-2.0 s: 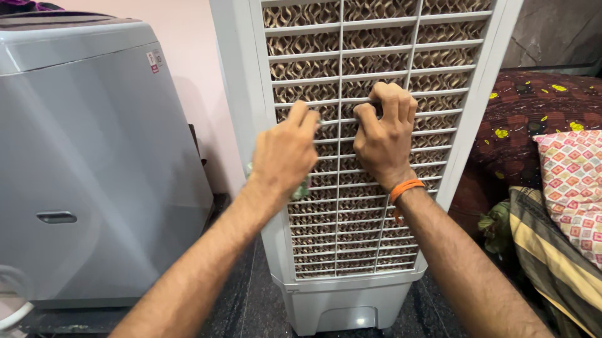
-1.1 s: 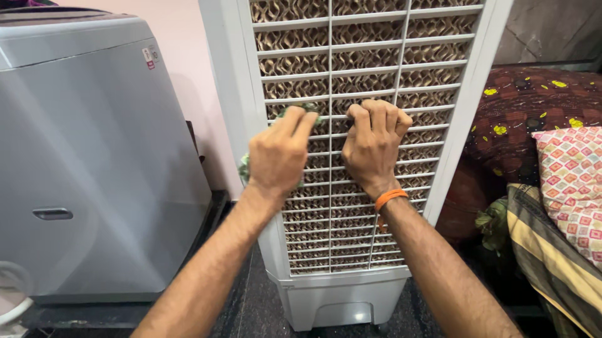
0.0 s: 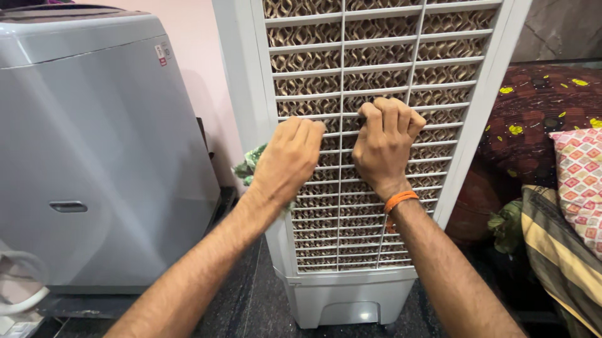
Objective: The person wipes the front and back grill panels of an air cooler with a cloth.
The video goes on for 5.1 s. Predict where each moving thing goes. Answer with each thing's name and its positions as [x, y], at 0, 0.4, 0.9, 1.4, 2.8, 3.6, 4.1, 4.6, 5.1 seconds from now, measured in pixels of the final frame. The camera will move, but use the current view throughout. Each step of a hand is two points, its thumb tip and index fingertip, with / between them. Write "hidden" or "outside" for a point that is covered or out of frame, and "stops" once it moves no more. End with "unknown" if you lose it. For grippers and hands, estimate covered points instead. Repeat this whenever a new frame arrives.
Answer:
green floral cloth: [250, 164] [253, 165] [267, 201] [326, 267] [321, 186] [352, 191] [339, 199] [329, 203] [405, 189]
left hand: [310, 146]/[314, 135] [315, 141]/[318, 128] [281, 143]/[281, 131] [303, 215]/[297, 207] [303, 212]/[257, 182] [301, 211]/[257, 183] [298, 212]/[256, 184] [307, 229]/[325, 194] [321, 226]/[322, 195]
right hand: [368, 125]/[363, 111] [366, 125]/[364, 108] [367, 127]/[365, 109] [319, 226]/[320, 211] [334, 163]/[336, 142] [370, 166]/[368, 141] [351, 162]/[354, 142] [332, 159]/[341, 147] [436, 156]/[443, 141]

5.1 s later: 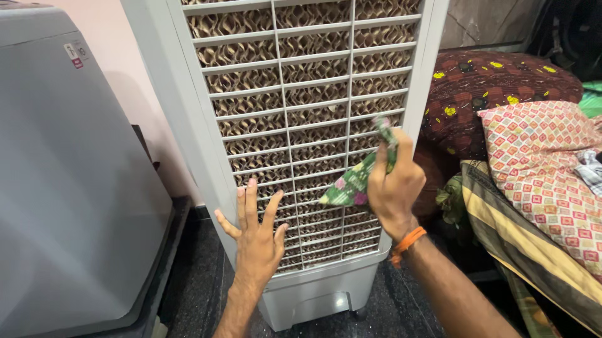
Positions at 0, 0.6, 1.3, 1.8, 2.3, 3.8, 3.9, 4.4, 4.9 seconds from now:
green floral cloth: [359, 178] [388, 173] [383, 172] [308, 191] [302, 205] [343, 175] [342, 171] [274, 208] [312, 205]
left hand: [283, 226]/[280, 194] [281, 223]/[285, 194] [282, 224]/[283, 195] [288, 228]/[283, 195] [290, 230]/[282, 193] [275, 226]/[282, 196] [281, 220]/[275, 194] [275, 222]/[208, 197] [277, 223]/[210, 196]
right hand: [384, 142]/[390, 126] [401, 135]/[397, 115] [402, 137]/[401, 119] [325, 147]/[318, 131] [307, 178]/[297, 158] [358, 159]/[353, 140] [351, 168]/[349, 144] [279, 172]/[301, 153] [315, 162]/[314, 153]

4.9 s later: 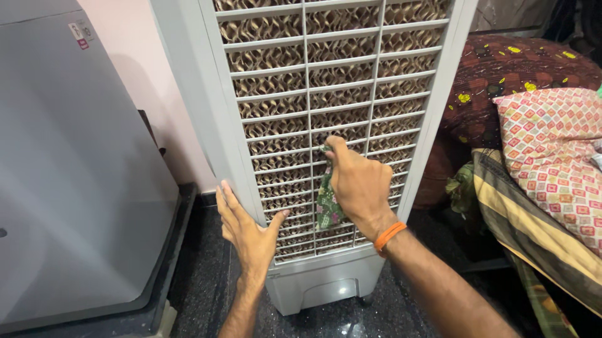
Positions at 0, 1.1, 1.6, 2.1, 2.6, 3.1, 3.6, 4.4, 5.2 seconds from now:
green floral cloth: [327, 195] [370, 194] [392, 185] [387, 180] [285, 192] [251, 200] [289, 198] [278, 207] [300, 211]
left hand: [288, 213]/[220, 186] [283, 216]/[213, 187] [279, 216]/[212, 186] [279, 215]/[211, 186] [274, 218]/[215, 189] stops
right hand: [330, 151]/[330, 142] [375, 142]/[375, 135] [406, 139]/[401, 132] [392, 158]/[392, 148] [296, 156]/[298, 143] [256, 165]/[259, 152] [306, 163]/[302, 146] [283, 174]/[287, 166] [324, 167]/[328, 155]

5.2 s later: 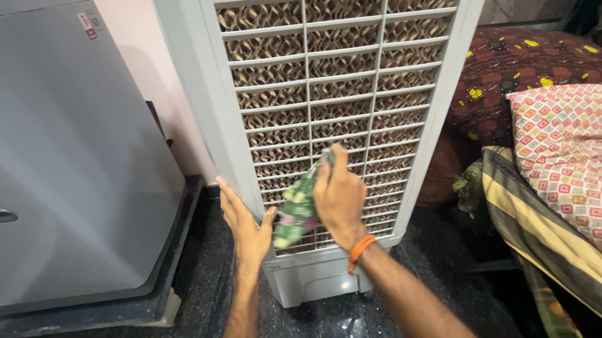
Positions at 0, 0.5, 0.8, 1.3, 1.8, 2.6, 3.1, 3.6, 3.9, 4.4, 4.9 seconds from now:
green floral cloth: [301, 203] [330, 201] [348, 194] [347, 196] [339, 208] [333, 203] [326, 197] [318, 193] [343, 197] [367, 187] [403, 186]
right hand: [325, 159]/[330, 148] [339, 166]/[338, 151] [359, 159]/[360, 147] [361, 161]/[361, 145] [344, 154]/[343, 152] [345, 158]/[340, 150] [325, 154]/[321, 147] [322, 165]/[317, 151] [341, 171]/[332, 158] [375, 149]/[378, 138] [415, 140]/[416, 134]

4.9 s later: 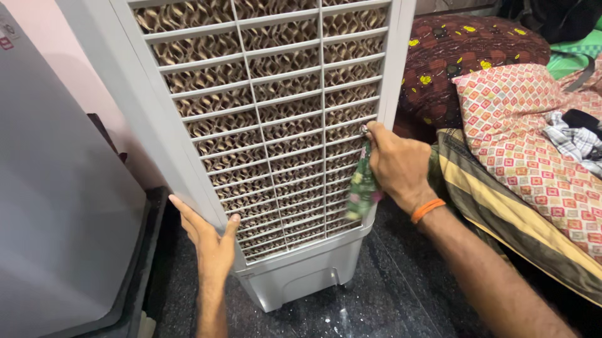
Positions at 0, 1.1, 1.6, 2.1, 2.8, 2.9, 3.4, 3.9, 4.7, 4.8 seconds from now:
green floral cloth: [362, 180] [317, 194] [342, 193] [354, 192] [359, 193] [346, 194] [354, 192] [306, 205] [309, 202] [300, 201]
right hand: [369, 134]/[369, 128] [332, 141]/[329, 144] [369, 150]/[358, 148] [363, 154]/[363, 142] [368, 154]/[365, 141] [355, 157]/[359, 146] [365, 156]/[366, 154] [311, 162]/[313, 154] [322, 173]/[314, 160] [309, 178]/[303, 164]

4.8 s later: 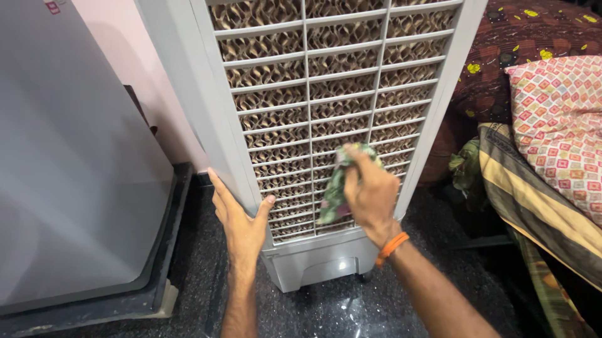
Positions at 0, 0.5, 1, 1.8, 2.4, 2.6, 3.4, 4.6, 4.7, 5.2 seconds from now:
green floral cloth: [339, 186] [311, 203] [356, 185] [306, 205] [377, 192] [362, 201] [365, 190] [393, 204] [394, 201] [385, 202]
right hand: [349, 163]/[345, 148] [312, 178]/[317, 165] [316, 175]/[316, 166] [317, 181]/[317, 164] [391, 159]/[390, 147] [369, 161]/[368, 147] [368, 171]/[368, 156] [406, 172]/[415, 164] [405, 169]/[410, 165] [399, 173]/[403, 157]

